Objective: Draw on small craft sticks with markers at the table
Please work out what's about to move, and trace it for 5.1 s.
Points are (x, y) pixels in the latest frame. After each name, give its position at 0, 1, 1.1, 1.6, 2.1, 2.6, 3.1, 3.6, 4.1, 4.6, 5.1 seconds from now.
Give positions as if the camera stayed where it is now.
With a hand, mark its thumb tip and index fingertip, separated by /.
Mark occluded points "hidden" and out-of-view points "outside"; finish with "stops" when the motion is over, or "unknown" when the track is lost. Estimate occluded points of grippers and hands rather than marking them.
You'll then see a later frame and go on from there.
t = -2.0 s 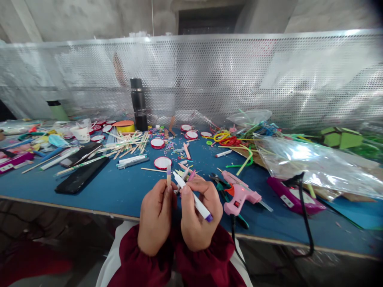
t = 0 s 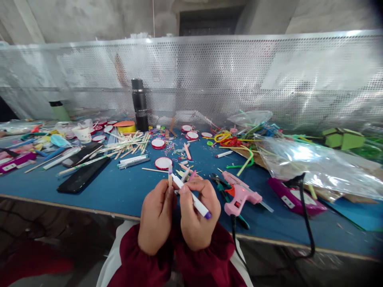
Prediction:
white marker with purple end: (191, 196) (195, 194) stops
left hand: (174, 185)/(178, 194) (180, 190)/(183, 189) (179, 190)/(183, 190) (180, 189)/(184, 189) (180, 189)/(184, 186) (179, 190)/(183, 187) stops
right hand: (187, 186)/(185, 191) (190, 183)/(188, 187) (191, 183)/(189, 188) (191, 183)/(189, 188) (190, 181)/(188, 187) (191, 182)/(189, 188) stops

